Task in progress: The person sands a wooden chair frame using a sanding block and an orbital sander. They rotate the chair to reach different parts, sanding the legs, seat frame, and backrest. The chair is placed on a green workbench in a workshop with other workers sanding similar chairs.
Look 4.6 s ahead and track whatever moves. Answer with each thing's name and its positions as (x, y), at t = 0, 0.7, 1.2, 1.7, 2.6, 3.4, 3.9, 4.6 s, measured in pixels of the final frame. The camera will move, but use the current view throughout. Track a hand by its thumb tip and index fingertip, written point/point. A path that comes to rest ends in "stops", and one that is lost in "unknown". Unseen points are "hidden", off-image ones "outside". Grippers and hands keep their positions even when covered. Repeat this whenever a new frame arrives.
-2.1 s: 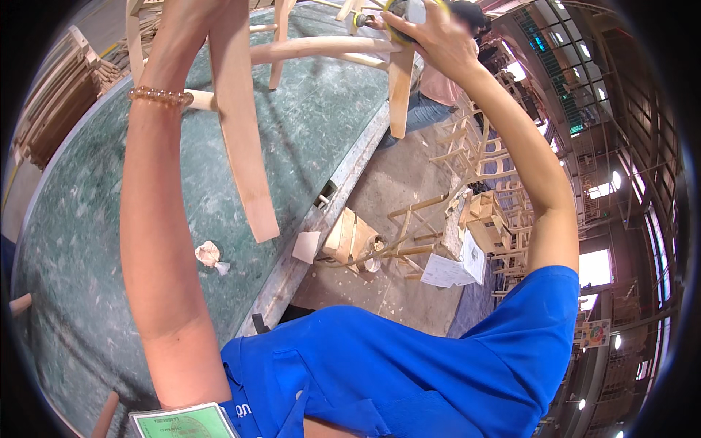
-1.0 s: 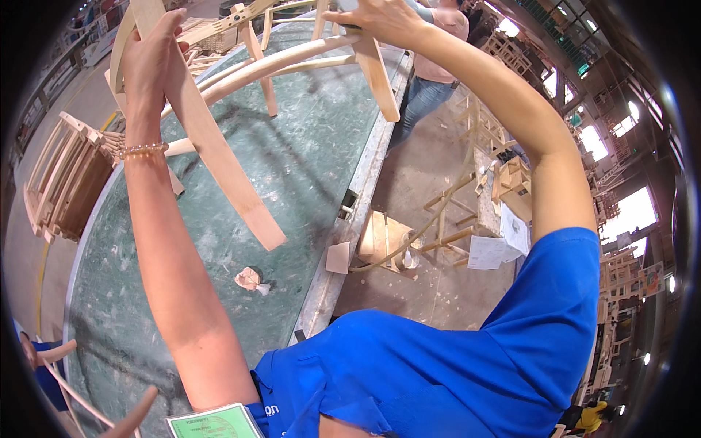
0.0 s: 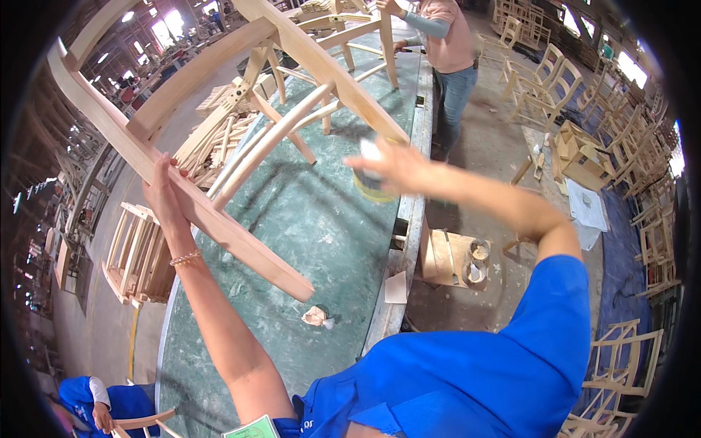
wooden chair frame: (219, 104) (249, 90) (285, 141) (221, 186) stops
orbital sander with yellow pad: (376, 175) (375, 302) (418, 253) (396, 230) (392, 234) (391, 253) stops
beige putty lump in plastic wrap: (317, 316) (317, 316) (317, 316) (342, 320) (385, 323) (392, 314) stops
small gray sanding pad: hidden hidden hidden hidden (402, 255) (335, 297) (294, 401) (306, 426)
left hand: (166, 152)/(164, 156) (301, 244)/(273, 241) (307, 193)/(295, 191) (322, 307)/(317, 303) (380, 328)/(377, 326) (335, 367)/(335, 372) (291, 420)/(296, 404) (304, 429)/(311, 416)
right hand: (381, 182)/(343, 163) (387, 318)/(366, 300) (425, 265)/(416, 238) (405, 243)/(402, 219) (400, 263)/(387, 247) (335, 303)/(321, 294) (295, 399)/(297, 394) (323, 426)/(301, 418)

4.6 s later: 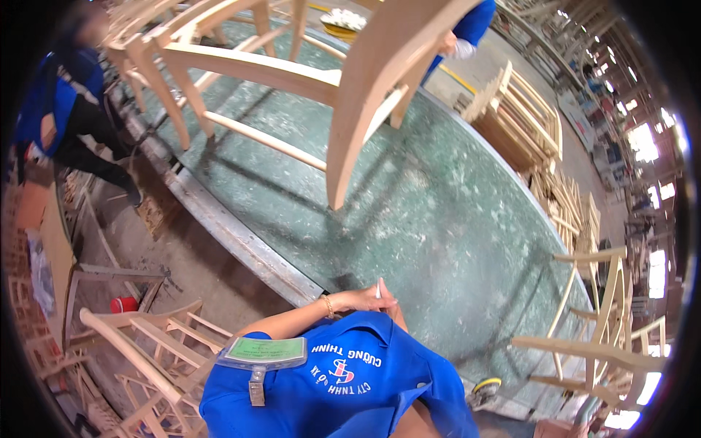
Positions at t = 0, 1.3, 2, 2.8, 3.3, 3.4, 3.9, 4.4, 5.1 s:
wooden chair frame: (318, 71) (318, 71) (318, 71) (322, 58) (425, 131) (459, 156) (503, 155) (524, 131) (517, 112)
small gray sanding pad: (379, 289) (385, 267) (384, 246) hidden hidden hidden hidden hidden hidden
left hand: (395, 303)/(395, 303) (269, 157)/(235, 136) (244, 70)/(204, 62) (193, 83)/(192, 78) (233, 151)/(244, 138) (260, 141)/(282, 134) (368, 34)/(367, 58) outside/(431, 15) (494, 4)/(479, 18)
right hand: (370, 304)/(382, 281) (384, 261)/(380, 256) (381, 239)/(383, 235) (346, 154)/(366, 146) (484, 276)/(480, 262) (513, 291)/(508, 282) (570, 268)/(558, 256) (572, 243)/(579, 245) (566, 225)/(577, 233)

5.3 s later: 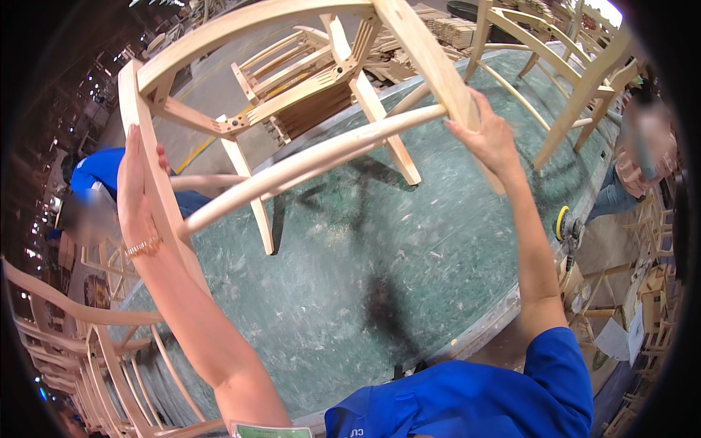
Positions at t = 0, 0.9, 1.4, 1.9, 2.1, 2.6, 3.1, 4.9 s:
wooden chair frame: (290, 99) (317, 116) (295, 118) (288, 121) (291, 120) (293, 121) (384, 142) (303, 119)
small gray sanding pad: hidden hidden hidden hidden hidden hidden (488, 192) (443, 428)
left hand: (136, 123)/(155, 141) (420, 39)/outside (418, 28)/outside (395, 17)/outside (408, 19)/outside (423, 26)/(402, 1) (365, 48)/(358, 14) (411, 30)/outside
right hand: (447, 122)/(467, 89) (477, 195)/(499, 156) (477, 188)/(498, 148) (478, 180)/(497, 144) (480, 183)/(499, 146) (481, 186)/(502, 149) (463, 220)/(495, 177) (441, 423)/(434, 429)

